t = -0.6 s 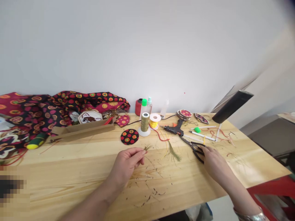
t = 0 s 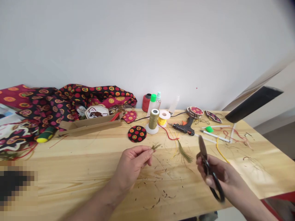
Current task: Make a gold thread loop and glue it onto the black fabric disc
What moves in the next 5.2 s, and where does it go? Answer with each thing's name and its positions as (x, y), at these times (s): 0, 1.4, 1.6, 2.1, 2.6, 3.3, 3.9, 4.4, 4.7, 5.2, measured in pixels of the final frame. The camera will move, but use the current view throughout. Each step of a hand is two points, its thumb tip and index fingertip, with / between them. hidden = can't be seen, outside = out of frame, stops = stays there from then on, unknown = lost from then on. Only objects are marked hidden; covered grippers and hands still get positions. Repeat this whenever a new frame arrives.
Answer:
small gold thread bundle: (155, 147) (158, 154) (158, 154) (158, 153) (157, 153) (156, 151) (155, 150) (156, 151) (150, 145) (149, 147)
large black scissors: (208, 170) (181, 175) (182, 175) (181, 174) (180, 174) (205, 159) (200, 150) (214, 154) stops
left hand: (153, 151)/(155, 157) (157, 155)/(159, 163) (157, 155)/(159, 165) (156, 154)/(157, 165) (156, 155)/(156, 166) (155, 153)/(155, 162) (155, 152)/(155, 160) (157, 152)/(156, 162) (150, 146)/(146, 159) (149, 149)/(146, 159)
right hand: (204, 177)/(197, 165) (173, 181)/(174, 183) (173, 179)/(174, 183) (169, 180)/(174, 185) (168, 181)/(173, 186) (201, 158)/(205, 163) (205, 151)/(208, 155) (173, 150)/(167, 138) (147, 155)/(142, 142) (149, 151)/(144, 145)

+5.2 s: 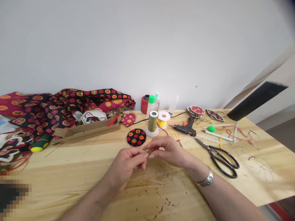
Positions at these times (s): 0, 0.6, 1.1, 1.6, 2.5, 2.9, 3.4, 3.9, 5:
small gold thread bundle: (149, 152) (149, 154) (148, 154) (147, 151) (148, 153) (151, 158) (167, 186) (157, 167) (132, 137)
black patterned fabric disc: (136, 138) (136, 138) (136, 138) (136, 138) (136, 138) (136, 138) (136, 138) (135, 139) (141, 150)
left hand: (149, 154)/(146, 166) (149, 153)/(150, 159) (149, 155)/(149, 162) (147, 153)/(151, 152) (148, 155)/(150, 161) (151, 159)/(154, 163) (164, 184)/(169, 193) (154, 167)/(159, 174) (133, 140)/(133, 139)
right hand: (149, 156)/(144, 150) (151, 147)/(150, 152) (147, 153)/(148, 155) (150, 147)/(151, 152) (152, 150)/(153, 155) (155, 154)/(153, 161) (155, 140)/(151, 142) (149, 167)/(139, 150) (142, 162)/(145, 138)

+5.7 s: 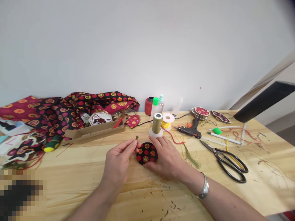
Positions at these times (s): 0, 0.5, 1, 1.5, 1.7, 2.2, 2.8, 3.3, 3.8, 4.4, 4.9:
small gold thread bundle: (137, 138) (138, 139) (139, 140) (146, 145) (152, 149) (155, 156) (156, 157) (156, 156) (154, 156) (154, 153) (153, 152)
left hand: (139, 141)/(138, 141) (139, 142)/(139, 141) (140, 143)/(140, 141) (148, 149)/(149, 148) (152, 152)/(154, 155) (155, 157)/(159, 158) (156, 158)/(157, 167) (155, 156)/(157, 162) (156, 159)/(158, 167) (154, 154)/(155, 159) (152, 154)/(154, 158)
right hand: (147, 163)/(149, 138) (146, 169)/(148, 137) (146, 164)/(147, 137) (160, 145)/(157, 145) (153, 154)/(150, 145) (155, 152)/(156, 157) (159, 155)/(160, 161) (160, 147)/(163, 158) (155, 154)/(164, 164) (180, 128)/(182, 137) (195, 125)/(184, 125)

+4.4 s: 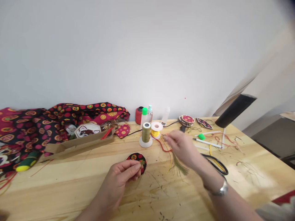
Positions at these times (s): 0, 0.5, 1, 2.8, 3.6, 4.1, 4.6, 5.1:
small gold thread bundle: (142, 163) (141, 162) (140, 161) hidden (136, 151) stops
black hot glue gun: (183, 129) (178, 139) (189, 133) hidden (166, 148) (161, 160) (162, 165) (161, 168)
gold thread spool: (146, 134) (146, 134) (146, 134) (135, 130) (132, 131) stops
left hand: (142, 165)/(143, 169) (140, 164)/(142, 168) (140, 162)/(141, 166) (146, 154)/(150, 158) (137, 152)/(138, 153) (135, 153)/(137, 157) (135, 154)/(137, 159) (136, 154)/(137, 160)
right hand: (167, 136)/(169, 145) (182, 133)/(173, 133) (191, 131)/(183, 127) unknown

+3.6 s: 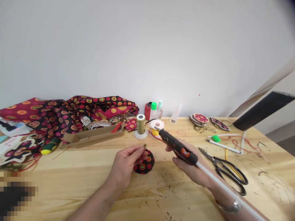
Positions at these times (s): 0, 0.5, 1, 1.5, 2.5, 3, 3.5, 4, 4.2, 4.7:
small gold thread bundle: (145, 146) (143, 146) (143, 147) (144, 148) (142, 145) (142, 145) (142, 146) (146, 150) (148, 153) (151, 161)
black hot glue gun: (177, 147) (172, 159) (173, 165) (171, 168) (195, 132) (189, 140) (185, 138) stops
left hand: (146, 148)/(146, 149) (143, 148)/(145, 152) (143, 149)/(145, 154) (144, 150)/(146, 155) (142, 148)/(144, 151) (143, 149)/(144, 153) (144, 148)/(145, 152) (146, 153)/(148, 158) (148, 156)/(150, 164) (152, 161)/(154, 169)
right hand: (175, 158)/(169, 151) (165, 167)/(167, 165) (166, 174)/(170, 172) (164, 177)/(172, 176) (185, 137)/(190, 136) (193, 142)/(190, 142) (189, 131)/(185, 133) (161, 154)/(158, 146) (146, 162)/(143, 149) (150, 161)/(150, 160)

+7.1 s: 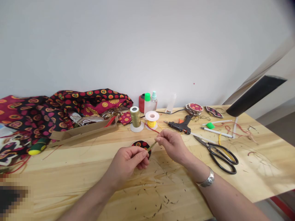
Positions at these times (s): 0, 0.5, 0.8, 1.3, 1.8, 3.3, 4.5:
small gold thread bundle: (151, 146) (150, 151) (150, 152) (148, 152) (146, 146) (143, 143) (146, 150)
olive-gold thread tassel: (183, 149) (183, 149) (183, 149) (183, 149) (182, 150) (274, 135) (243, 150)
left hand: (148, 152)/(149, 159) (149, 153)/(153, 152) (150, 154)/(152, 157) (147, 153)/(149, 159) (145, 148)/(146, 154) (142, 146)/(143, 152) (146, 151)/(149, 157)
right hand: (157, 138)/(160, 144) (150, 147)/(152, 153) (150, 148)/(152, 153) (148, 148)/(150, 154) (183, 141)/(184, 145) (269, 138)/(258, 133) (146, 152)/(143, 148)

